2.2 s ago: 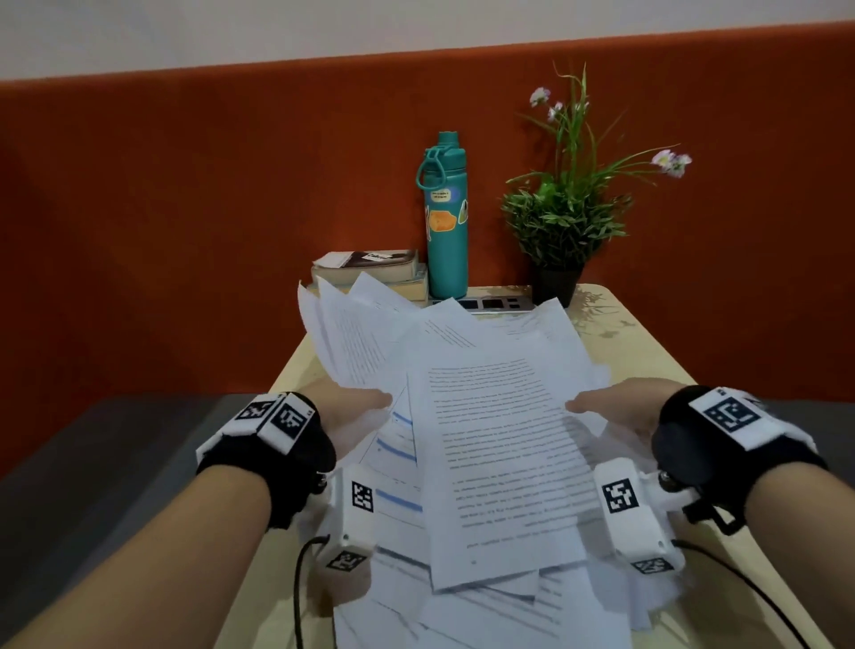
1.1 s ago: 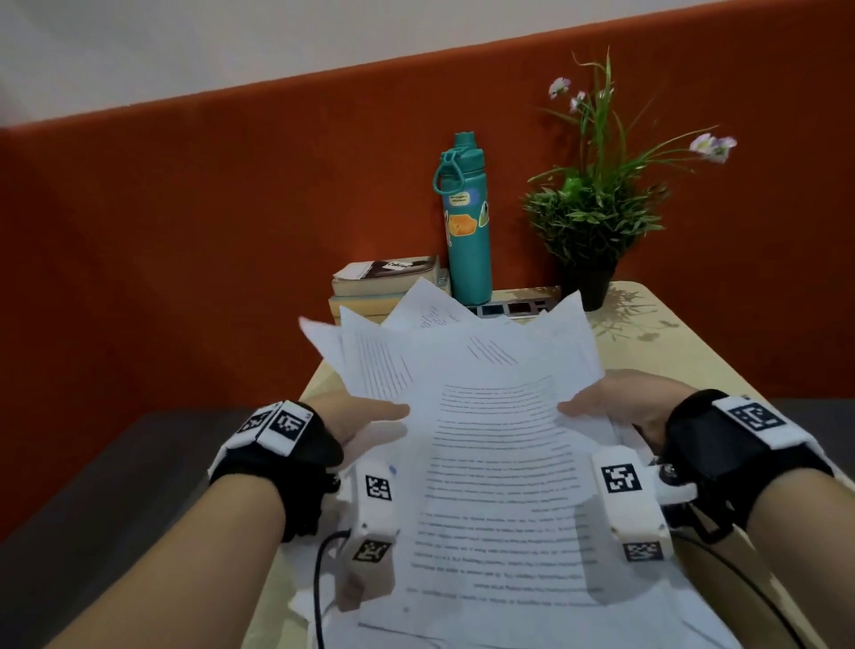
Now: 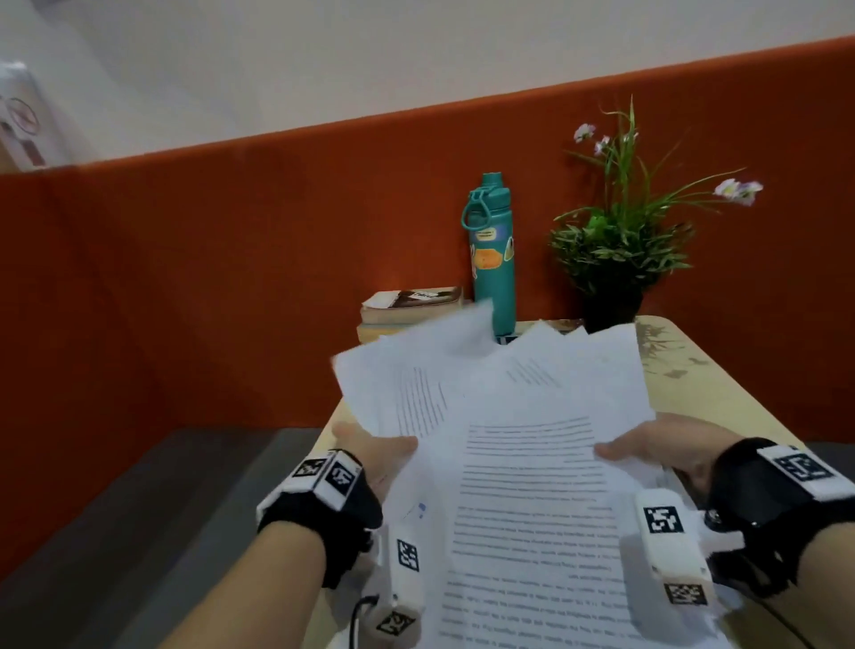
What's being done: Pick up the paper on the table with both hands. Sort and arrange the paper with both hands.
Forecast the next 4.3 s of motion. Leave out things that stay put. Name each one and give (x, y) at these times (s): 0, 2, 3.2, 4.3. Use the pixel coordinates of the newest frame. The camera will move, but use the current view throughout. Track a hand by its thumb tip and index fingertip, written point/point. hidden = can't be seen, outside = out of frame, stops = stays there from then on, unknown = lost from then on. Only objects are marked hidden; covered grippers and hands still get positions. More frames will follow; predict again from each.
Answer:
stack of printed white papers: (521, 482) (549, 500) (544, 409) (530, 252)
left hand: (432, 438)/(377, 421) (306, 283)/(290, 283) (440, 410)/(419, 404) (441, 265)/(432, 255)
right hand: (595, 455)/(589, 452) (605, 471)/(634, 454) (621, 388)/(609, 369) (591, 267)/(603, 235)

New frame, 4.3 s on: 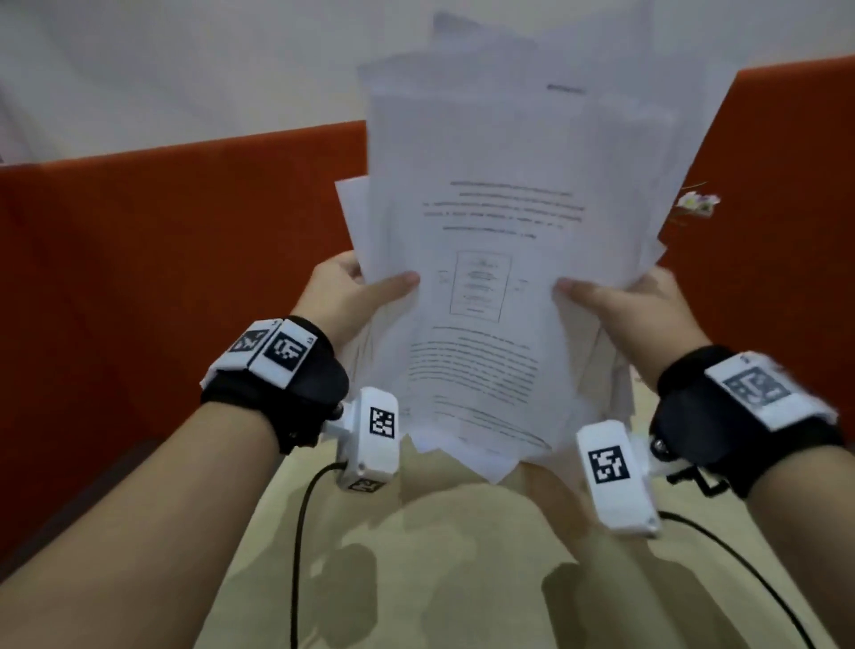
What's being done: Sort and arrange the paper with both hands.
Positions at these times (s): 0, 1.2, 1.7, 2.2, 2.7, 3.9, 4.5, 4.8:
stack of printed white papers: (501, 261) (508, 412) (504, 484) (507, 499) (506, 499) (473, 490) (476, 500) (458, 491)
left hand: (414, 273)/(405, 263) (407, 377)/(395, 369) (379, 444)/(349, 463) (385, 465)/(351, 477) (435, 455)/(388, 434) (404, 420)/(408, 413) (417, 415)/(389, 419) (395, 417)/(383, 418)
right hand: (560, 276)/(571, 245) (572, 397)/(568, 376) (579, 459)/(593, 468) (580, 460)/(579, 471) (599, 410)/(578, 437) (575, 389)/(587, 432) (550, 424)/(551, 450) (540, 430)/(541, 462)

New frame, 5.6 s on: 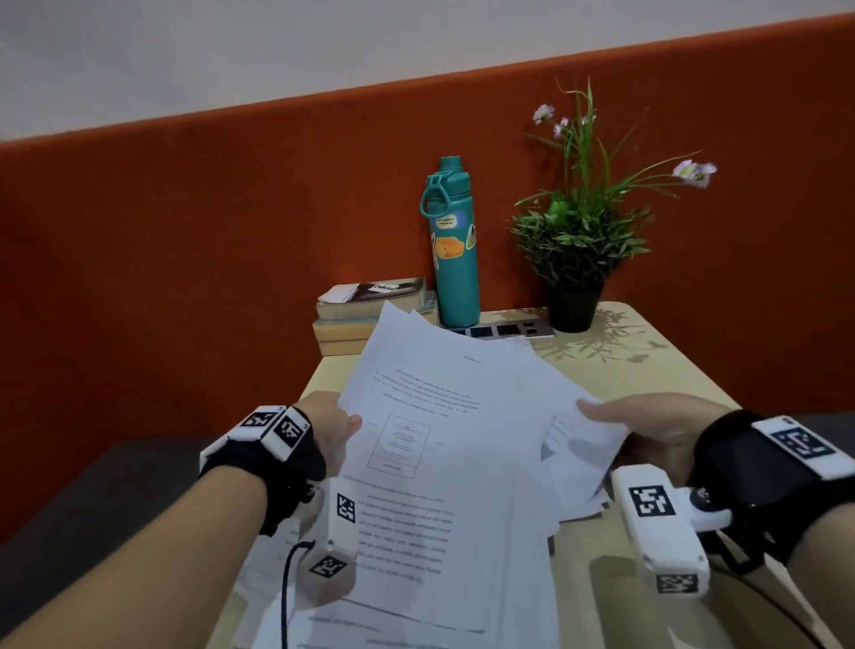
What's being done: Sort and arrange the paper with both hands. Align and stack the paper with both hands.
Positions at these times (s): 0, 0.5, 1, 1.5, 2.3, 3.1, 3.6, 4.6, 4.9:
stack of printed white papers: (434, 482) (437, 486) (454, 486) (484, 483) (475, 490) (474, 467) (479, 473) (476, 477) (473, 462)
left hand: (359, 425)/(349, 418) (361, 421)/(354, 426) (359, 415)/(351, 432) (411, 411)/(401, 412) (375, 422)/(360, 404) (369, 356)/(363, 350) (335, 277)/(340, 268) (424, 406)/(392, 431) (420, 432)/(420, 412)
right hand: (586, 420)/(591, 439) (590, 436)/(595, 450) (562, 434)/(541, 442) (548, 390)/(558, 408) (555, 447)/(564, 455) (552, 464)/(565, 471) (560, 463)/(570, 469) (527, 432)/(536, 448) (534, 448)/(533, 435)

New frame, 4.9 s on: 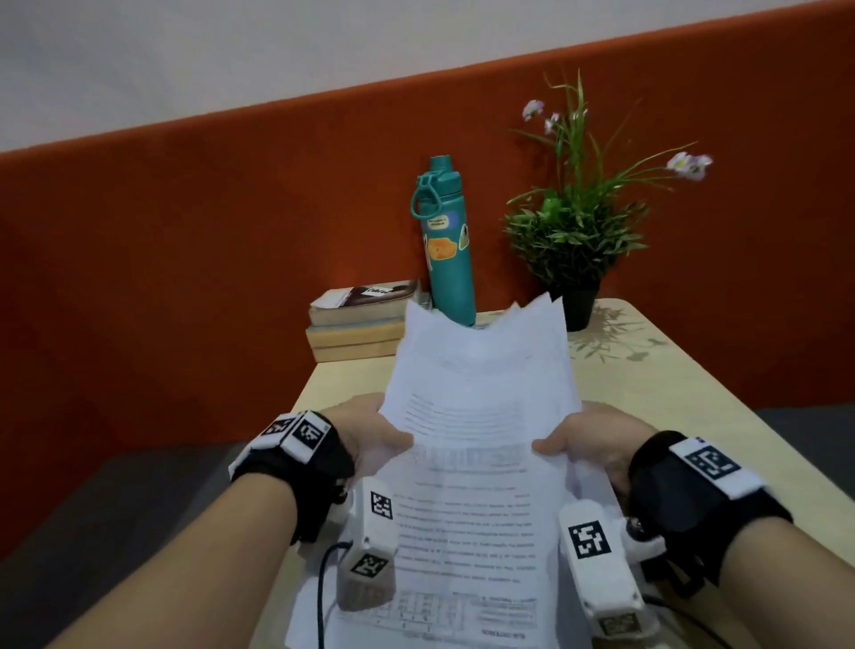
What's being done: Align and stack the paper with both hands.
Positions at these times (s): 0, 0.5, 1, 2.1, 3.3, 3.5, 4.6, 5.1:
stack of printed white papers: (470, 468) (459, 174) (460, 243) (460, 297) (466, 294) (468, 305) (479, 353) (503, 336)
left hand: (415, 439)/(415, 418) (373, 225)/(335, 206) (370, 206)/(283, 154) (556, 146)/outside (348, 199)/(334, 179) (333, 253)/(318, 241) (464, 316)/(434, 201) (458, 259)/(471, 251)
right hand: (533, 453)/(531, 438) (533, 164)/(554, 149) (553, 138)/(609, 127) (498, 251)/(505, 240) (598, 220)/(640, 229) (588, 248)/(616, 222) (561, 310)/(563, 294) (582, 275)/(600, 262)

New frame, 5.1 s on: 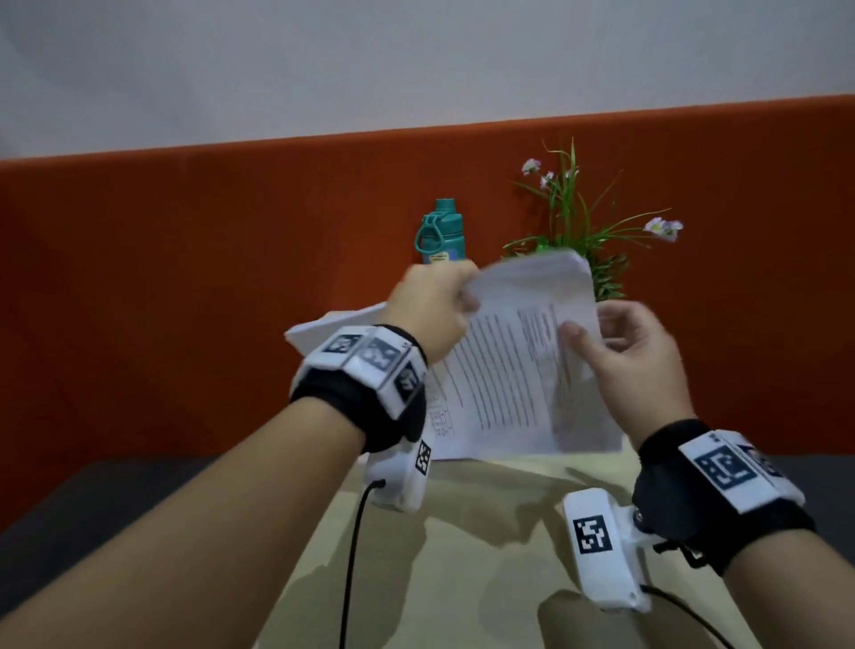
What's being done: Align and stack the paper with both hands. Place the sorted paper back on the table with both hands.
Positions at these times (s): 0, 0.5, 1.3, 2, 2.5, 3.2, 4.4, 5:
stack of printed white papers: (494, 368) (492, 362) (484, 354) (478, 365) (476, 354) (473, 355) (481, 352) (477, 402)
left hand: (459, 297)/(471, 290) (416, 290)/(401, 263) (398, 247)/(408, 189) (368, 285)/(371, 279) (374, 325)/(389, 321) (384, 355)/(385, 332) (350, 330)/(334, 314) (370, 388)/(356, 373)
right hand: (566, 319)/(582, 309) (552, 289)/(557, 277) (553, 233)/(552, 178) (574, 254)/(583, 265) (560, 294)/(556, 305) (550, 318)/(545, 320) (589, 310)/(596, 303) (579, 368)/(573, 371)

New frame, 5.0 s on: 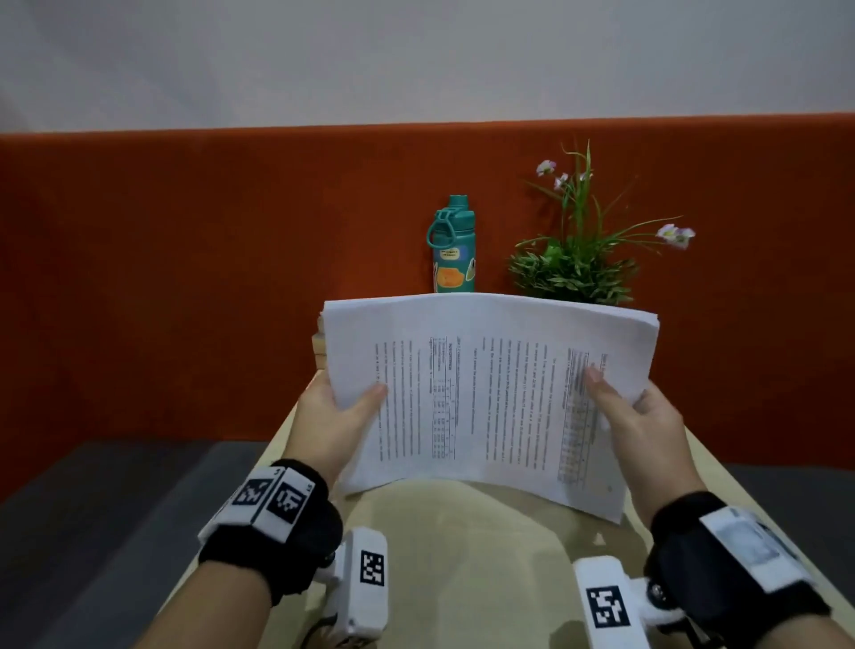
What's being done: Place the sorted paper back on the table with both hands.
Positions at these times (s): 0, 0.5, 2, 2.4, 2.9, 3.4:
stack of printed white papers: (488, 395) (471, 358) (484, 342) (467, 356) (352, 504) (331, 560)
left hand: (381, 376)/(368, 361) (383, 297)/(373, 294) (384, 349)/(389, 318) (374, 408)/(375, 389) (247, 495)/(273, 448) (235, 553)/(219, 560)
right hand: (591, 365)/(584, 368) (559, 319)/(653, 234) (572, 333)/(562, 324) (557, 411)/(541, 405) (439, 511)/(452, 435) (417, 571)/(431, 537)

